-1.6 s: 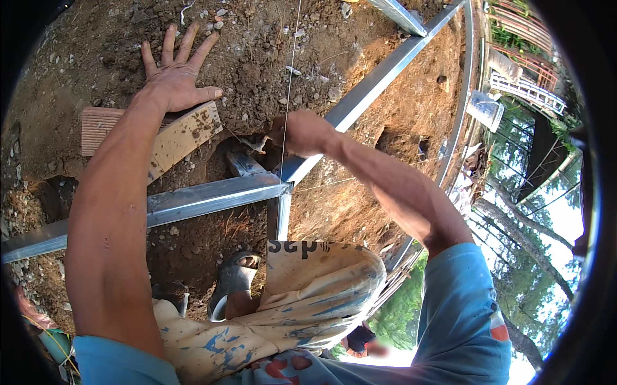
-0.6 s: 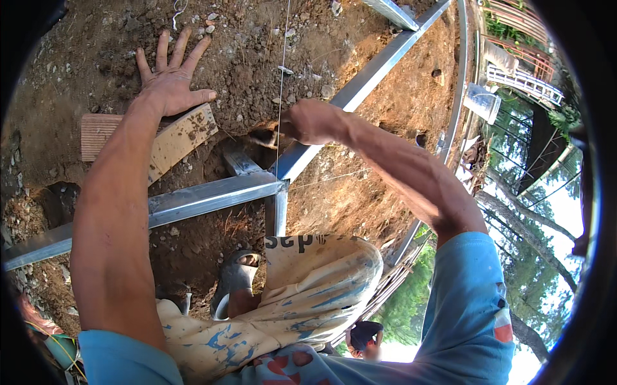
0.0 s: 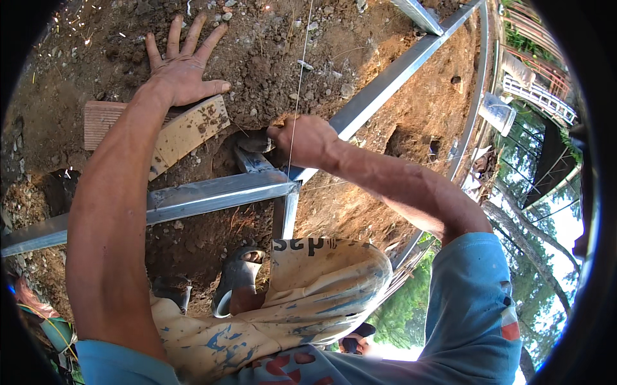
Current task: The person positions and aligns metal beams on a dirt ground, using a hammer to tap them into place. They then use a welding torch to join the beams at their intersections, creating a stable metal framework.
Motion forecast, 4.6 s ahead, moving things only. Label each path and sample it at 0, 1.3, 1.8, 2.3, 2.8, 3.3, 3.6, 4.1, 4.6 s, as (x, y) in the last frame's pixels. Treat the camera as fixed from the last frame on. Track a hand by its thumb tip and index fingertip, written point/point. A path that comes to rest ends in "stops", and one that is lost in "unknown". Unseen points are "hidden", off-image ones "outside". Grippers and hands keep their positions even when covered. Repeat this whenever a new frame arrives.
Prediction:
metal trowel with wooden handle: (265, 141) (295, 139) (265, 138) (305, 145) (281, 251) (266, 318) (243, 314) (238, 306) (237, 302)
right hand: (277, 135)/(291, 139) (308, 135)/(307, 126) (283, 131)/(280, 125) (325, 150)/(326, 142) (442, 237)/(453, 229) (279, 341)/(287, 330) (256, 331)/(260, 319) (248, 325)/(251, 316) (247, 322)/(249, 313)

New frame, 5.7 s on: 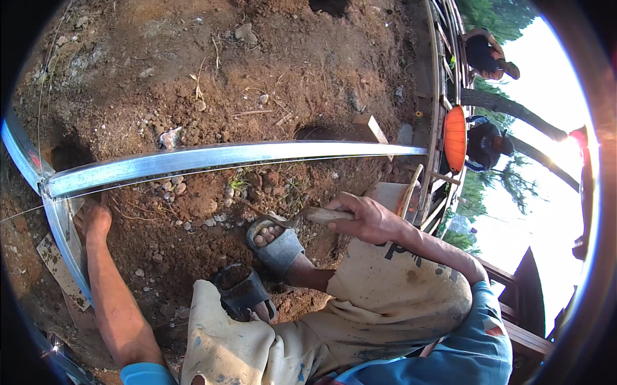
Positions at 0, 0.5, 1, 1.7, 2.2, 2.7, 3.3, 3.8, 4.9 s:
left hand: (101, 197)/(86, 200) (94, 202)/(90, 197) (106, 190)/(94, 194) (106, 173)/(102, 169) (106, 179)/(110, 172) (104, 181)/(100, 176) (91, 176)/(81, 166) (71, 128)/(75, 148) (107, 182)/(104, 179)

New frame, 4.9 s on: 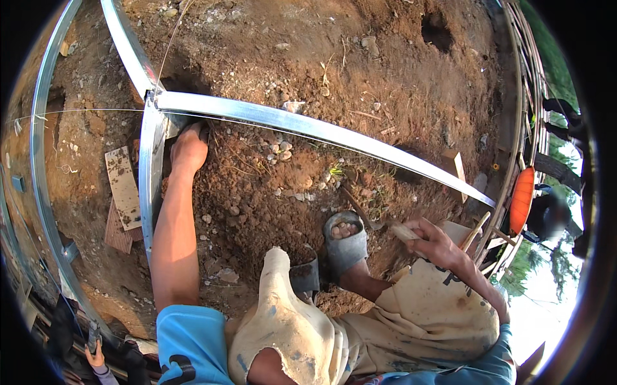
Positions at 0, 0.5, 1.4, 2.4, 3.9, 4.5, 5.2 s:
metal trowel with wooden handle: (382, 224) (384, 227) (216, 148) (194, 131) (190, 138) (218, 176) (268, 237)
left hand: (203, 130)/(199, 128) (178, 137)/(177, 132) (188, 135)/(184, 136) (192, 134)/(195, 138) (172, 129)/(178, 129) (195, 119)/(190, 122) (200, 97)/(198, 91)
right hand: (410, 245)/(404, 229) (412, 246)/(406, 230) (243, 177)/(238, 154) (203, 145)/(209, 138) (187, 150)/(193, 144) (223, 176)/(215, 164) (300, 256)/(293, 229)

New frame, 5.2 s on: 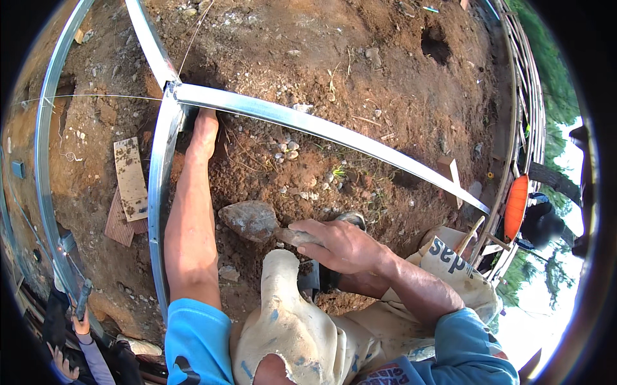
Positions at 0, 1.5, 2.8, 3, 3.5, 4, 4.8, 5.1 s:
metal trowel with wooden handle: (274, 231) (267, 234) (321, 205) (266, 162) (208, 137) (232, 161) (393, 230) (393, 228)
left hand: (211, 95)/(208, 91) (212, 132)/(196, 134) (261, 244)/(253, 233) (220, 212)/(208, 197) (225, 214)/(200, 197) (218, 218)/(204, 205) (210, 100)/(202, 103) (185, 135)/(183, 133)
right hand: (305, 250)/(298, 224) (294, 256)/(290, 231) (355, 248)/(347, 215) (314, 200)/(295, 175) (240, 152)/(242, 151) (275, 190)/(257, 173) (404, 256)/(403, 237) (405, 254)/(404, 238)

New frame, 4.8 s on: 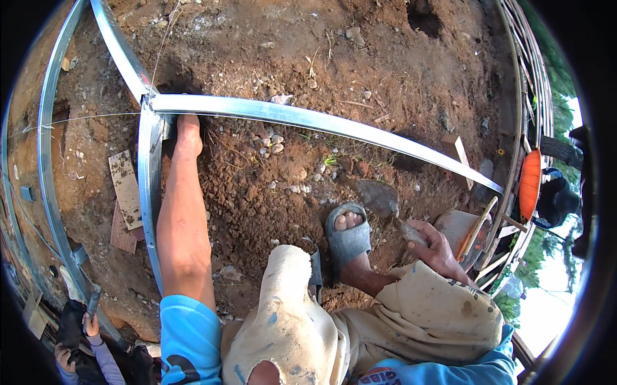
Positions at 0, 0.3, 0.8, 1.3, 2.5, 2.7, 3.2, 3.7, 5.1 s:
left hand: (197, 105)/(192, 108) (177, 142)/(176, 140) (175, 141)/(172, 142) (179, 143)/(173, 141) (187, 144)/(184, 133) (173, 126)/(179, 123) (170, 130)/(178, 119) (165, 132)/(168, 124) (174, 74)/(169, 97)
right hand: (409, 246)/(408, 226) (411, 244)/(410, 226) (414, 238)/(410, 222) (415, 234)/(411, 222) stops

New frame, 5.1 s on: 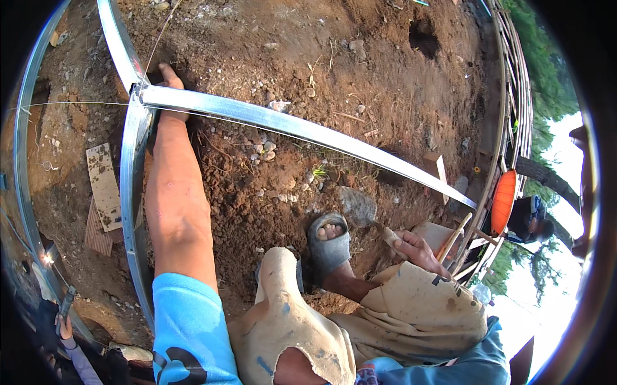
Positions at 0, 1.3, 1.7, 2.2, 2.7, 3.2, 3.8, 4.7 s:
left hand: (164, 63)/(154, 86) (185, 114)/(180, 105) (183, 123)/(188, 118) (218, 204)/(207, 191) (188, 127)/(162, 127) (189, 126)/(178, 113) (189, 126)/(182, 128) (196, 207)/(164, 199)
right hand: (395, 242)/(388, 240) (391, 237)/(384, 237) (390, 236)/(384, 236) (389, 234)/(383, 234) (389, 236)/(383, 237) (389, 237)/(384, 237) (390, 233)/(385, 233) (180, 154)/(187, 147)

